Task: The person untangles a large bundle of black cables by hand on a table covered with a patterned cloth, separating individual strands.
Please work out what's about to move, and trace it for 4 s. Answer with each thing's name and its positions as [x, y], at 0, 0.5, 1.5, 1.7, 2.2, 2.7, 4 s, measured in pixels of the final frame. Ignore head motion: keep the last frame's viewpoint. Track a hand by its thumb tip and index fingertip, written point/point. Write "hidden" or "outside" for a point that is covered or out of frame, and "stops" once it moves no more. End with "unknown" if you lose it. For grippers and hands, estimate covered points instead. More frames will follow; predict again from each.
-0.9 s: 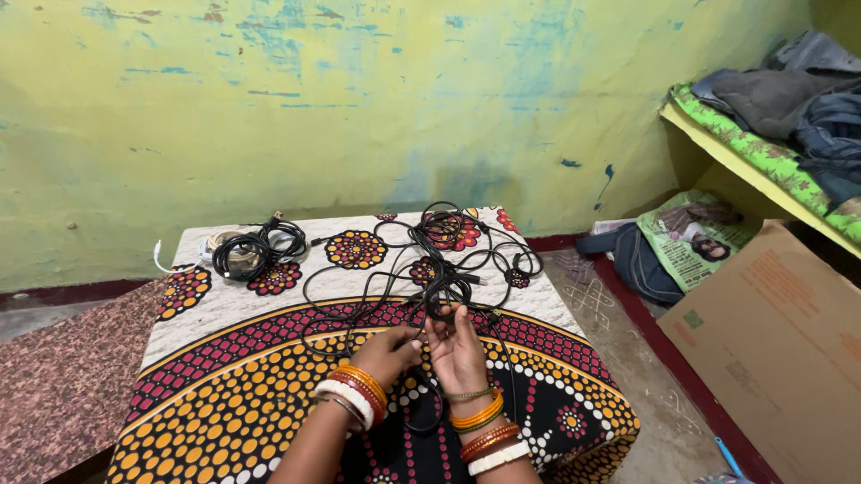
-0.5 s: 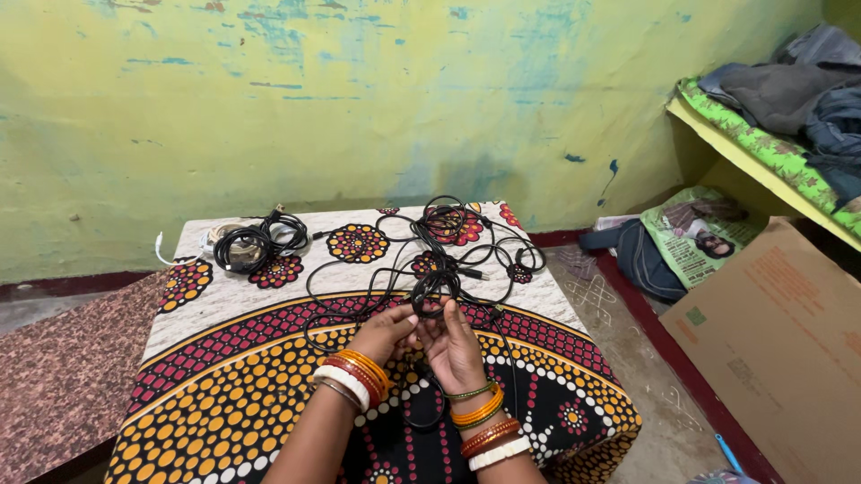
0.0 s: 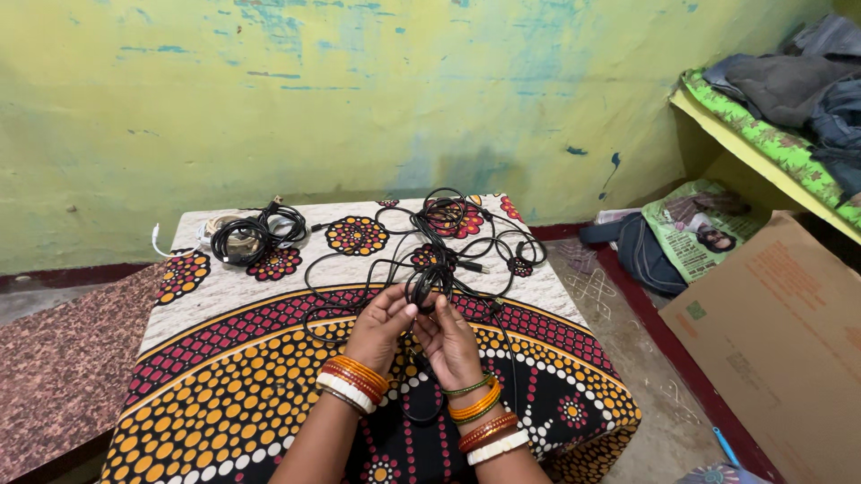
coiled black cable: [428, 288] [405, 294] [423, 306] [436, 302] [436, 294] [431, 297] [403, 311]
left hand: [415, 308]/[416, 289] [396, 292]/[399, 278] [378, 325]/[372, 303] [376, 311]/[366, 302] [428, 320]/[413, 286] [408, 292]/[422, 306] [405, 303]/[383, 300]
right hand: [445, 300]/[429, 298] [421, 308]/[426, 289] [447, 300]/[433, 309] [476, 298]/[455, 306] [468, 299]/[449, 307] [459, 299]/[440, 310] [423, 310]/[414, 296]

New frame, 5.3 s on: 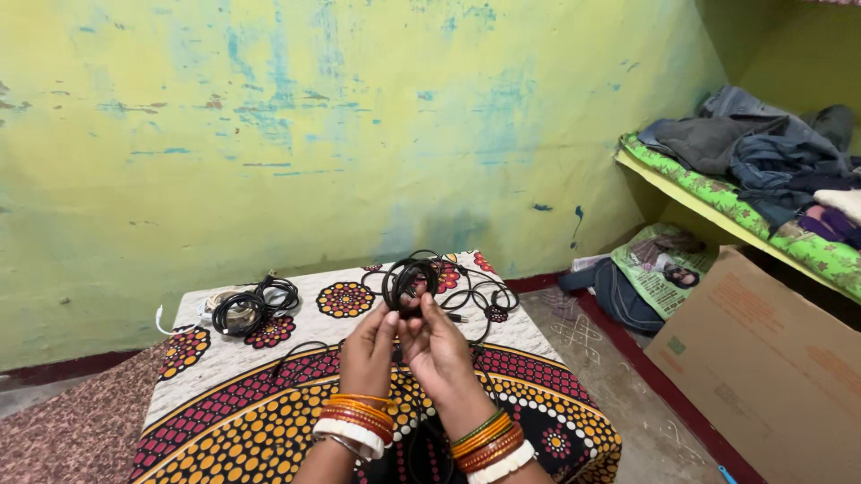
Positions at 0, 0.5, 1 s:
coiled black cable: [410, 286] [400, 314] [391, 344]
left hand: [392, 316]/[400, 300] [375, 314]/[385, 317] [385, 349]/[391, 334]
right hand: [432, 297]/[421, 291] [399, 340]/[394, 332] [386, 352]/[384, 318]

